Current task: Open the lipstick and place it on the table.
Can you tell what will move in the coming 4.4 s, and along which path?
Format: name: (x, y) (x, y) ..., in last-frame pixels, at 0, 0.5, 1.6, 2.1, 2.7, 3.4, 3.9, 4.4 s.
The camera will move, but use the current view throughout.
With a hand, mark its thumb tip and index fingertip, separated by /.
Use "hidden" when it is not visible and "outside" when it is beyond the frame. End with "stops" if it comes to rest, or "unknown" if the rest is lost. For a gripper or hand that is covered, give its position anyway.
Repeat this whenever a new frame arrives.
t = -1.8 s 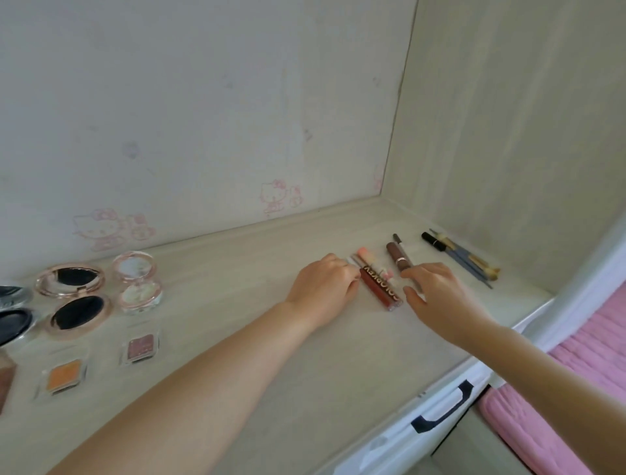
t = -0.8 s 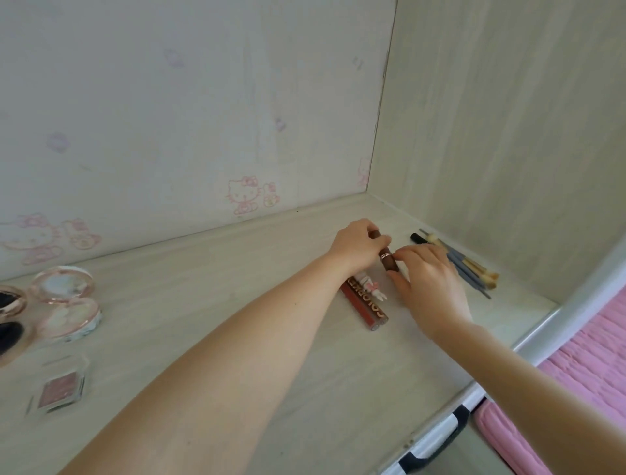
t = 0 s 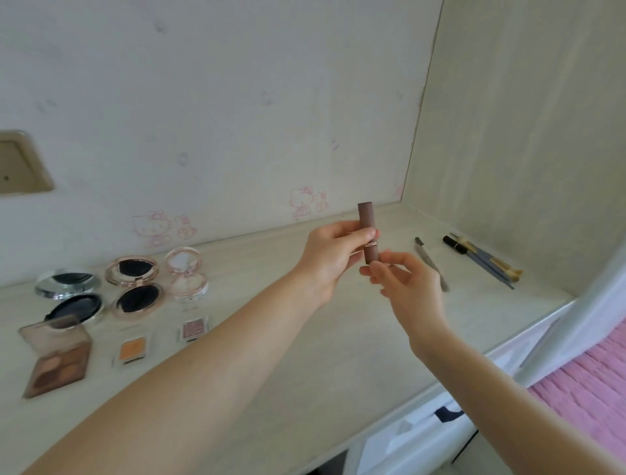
brown lipstick with rose-gold sleeve: (371, 252) (234, 302) hidden hidden (61, 424) (50, 391) (78, 393) (177, 278)
brown lipstick cap: (367, 217) (252, 283) (129, 401) (104, 419) (121, 402) (156, 363) (153, 368) (220, 289)
left hand: (372, 236)/(375, 233) (254, 296)/(257, 287) (131, 411)/(116, 407) (128, 419)/(102, 419) (122, 425)/(103, 397) (83, 390)/(85, 386) (110, 371)/(111, 372) (198, 269)/(193, 266)
right hand: (373, 264)/(374, 260) (286, 285)/(280, 287) (137, 396)/(129, 389) (121, 409)/(122, 394) (138, 406)/(130, 382) (171, 371)/(158, 355) (175, 367)/(163, 340) (232, 293)/(219, 275)

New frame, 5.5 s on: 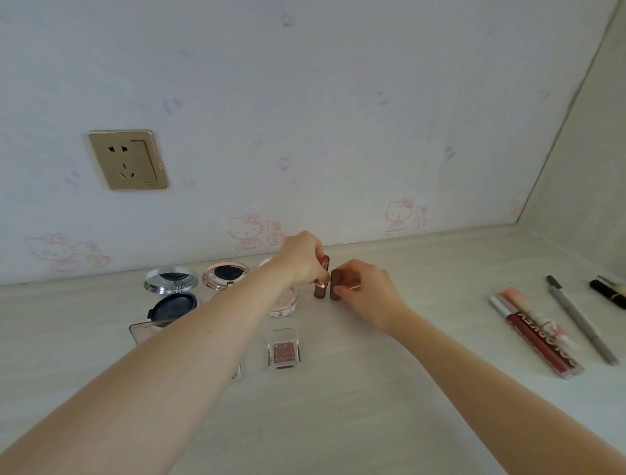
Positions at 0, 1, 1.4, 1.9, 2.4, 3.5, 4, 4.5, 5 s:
small black lipstick: (619, 301) (619, 301) (619, 301) (619, 301) hidden (616, 303) (616, 288) (474, 305) (328, 355)
black lipstick cap: (601, 288) (601, 288) (601, 288) (601, 288) (601, 288) (598, 296) (590, 270) (476, 272) (354, 354)
left hand: (326, 282)/(324, 269) (322, 286)/(318, 268) (314, 262)/(312, 241) (384, 266)/(388, 251) (523, 301)/(520, 294) (586, 289)/(584, 287) (599, 273)/(591, 266) (489, 277)/(481, 277) (372, 372)/(355, 356)
right hand: (341, 290)/(332, 282) (334, 290)/(332, 276) (344, 288)/(347, 260) (451, 304)/(443, 277) (605, 327)/(593, 304) (622, 302)/(621, 293) (618, 293)/(615, 283) (522, 309)/(517, 275) (369, 352)/(355, 349)

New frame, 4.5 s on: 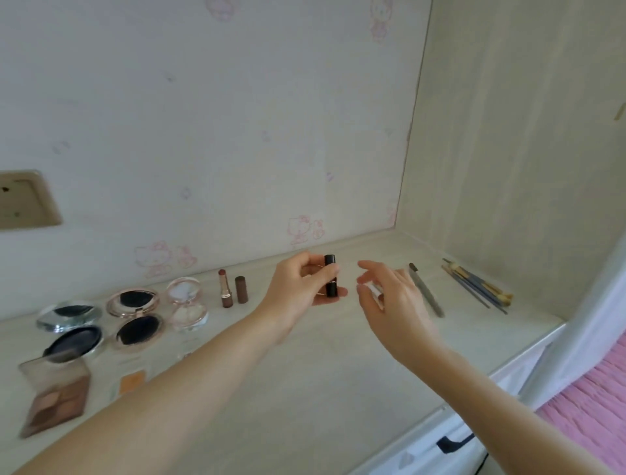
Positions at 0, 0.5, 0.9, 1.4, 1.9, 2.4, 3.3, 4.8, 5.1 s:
small black lipstick: (332, 288) (221, 348) (171, 412) (161, 421) (150, 431) (137, 411) (217, 365) (229, 310) (229, 310)
black lipstick cap: (330, 263) (242, 342) (190, 404) (185, 411) (173, 422) (207, 386) (252, 342) (245, 306) (245, 307)
left hand: (336, 266)/(335, 267) (256, 353)/(242, 343) (190, 413)/(192, 399) (163, 425)/(163, 428) (169, 433)/(153, 430) (151, 409)/(149, 413) (217, 362)/(217, 362) (227, 311)/(230, 306) (227, 311)/(230, 304)
right hand: (359, 284)/(356, 262) (255, 338)/(245, 339) (199, 397)/(187, 395) (179, 413)/(184, 399) (181, 419)/(179, 397) (209, 392)/(202, 377) (250, 352)/(248, 329) (247, 308)/(245, 300) (247, 308)/(245, 298)

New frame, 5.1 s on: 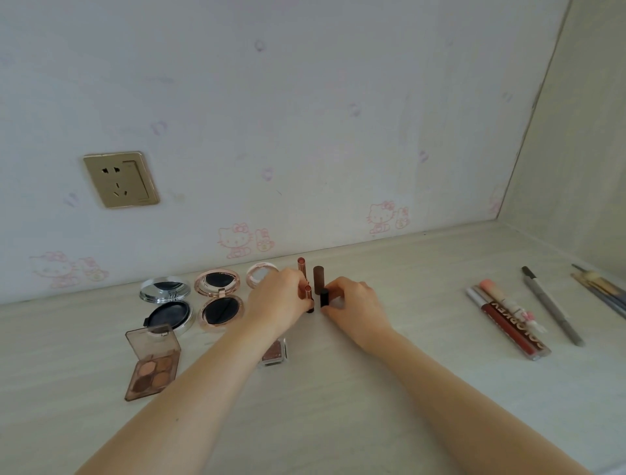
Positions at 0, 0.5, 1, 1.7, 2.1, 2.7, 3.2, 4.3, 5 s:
peach lip gloss with white bunny cap: (509, 305) (509, 305) (509, 305) (509, 305) (502, 300) (517, 291) (520, 268) (228, 415) (197, 422)
left hand: (307, 302)/(310, 295) (301, 289)/(300, 276) (398, 324)/(404, 311) (477, 290)/(474, 279) (487, 279)/(480, 276) (503, 266)/(512, 263) (493, 245)/(490, 237) (216, 437)/(209, 417) (198, 457)/(179, 440)
right hand: (326, 300)/(325, 289) (363, 304)/(360, 289) (472, 344)/(464, 325) (537, 308)/(534, 294) (513, 297)/(520, 293) (519, 303)/(536, 321) (520, 278)/(524, 270) (239, 389)/(247, 421) (176, 443)/(186, 421)

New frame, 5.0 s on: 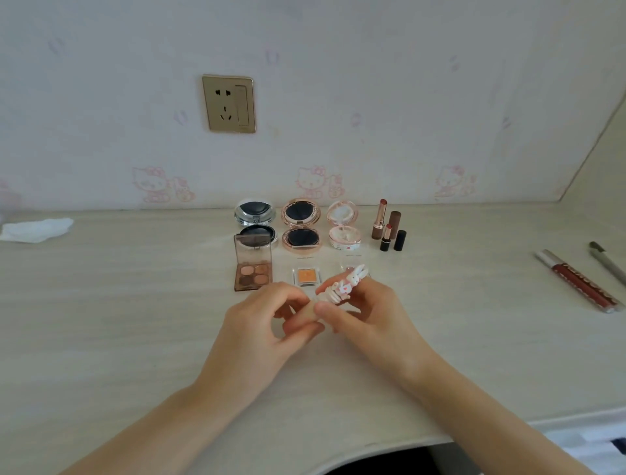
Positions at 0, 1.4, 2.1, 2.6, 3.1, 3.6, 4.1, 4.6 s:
left hand: (322, 328)/(310, 310) (322, 322)/(319, 309) (318, 320)/(317, 305) (316, 316)/(315, 299) (312, 314)/(313, 296) (313, 313)/(314, 293) (311, 311)/(314, 295) (320, 329)/(311, 301)
right hand: (317, 305)/(316, 296) (323, 307)/(334, 255) (326, 303)/(329, 286) (330, 303)/(334, 268) (325, 295)/(328, 277) (328, 296)/(334, 288) (329, 296)/(335, 274) (335, 293)/(339, 266)

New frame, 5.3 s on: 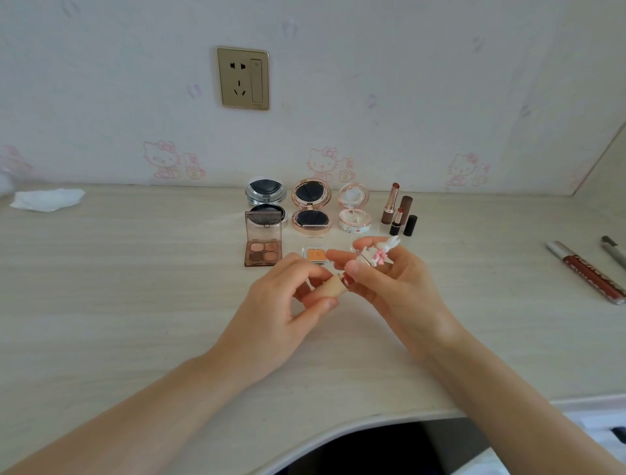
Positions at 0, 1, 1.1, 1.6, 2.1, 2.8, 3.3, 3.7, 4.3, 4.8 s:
peach lip gloss with white bunny cap: (348, 277) (345, 268) (346, 268) (377, 267) (439, 273) (414, 263) (401, 263) (399, 263) (393, 256) (393, 256)
left hand: (334, 300)/(332, 282) (330, 290)/(329, 279) (330, 290)/(326, 281) (372, 302)/(370, 284) (443, 329)/(449, 324) (434, 303)/(436, 295) (426, 299)/(430, 291) (425, 299)/(428, 294) (434, 292)/(436, 274) (510, 270)/(515, 267)
right hand: (344, 265)/(350, 246) (356, 258)/(355, 243) (354, 258)/(355, 243) (387, 254)/(382, 238) (442, 259)/(434, 247) (408, 255)/(408, 253) (402, 254)/(404, 255) (391, 247)/(395, 255) (431, 246)/(431, 256) (570, 273)/(563, 266)

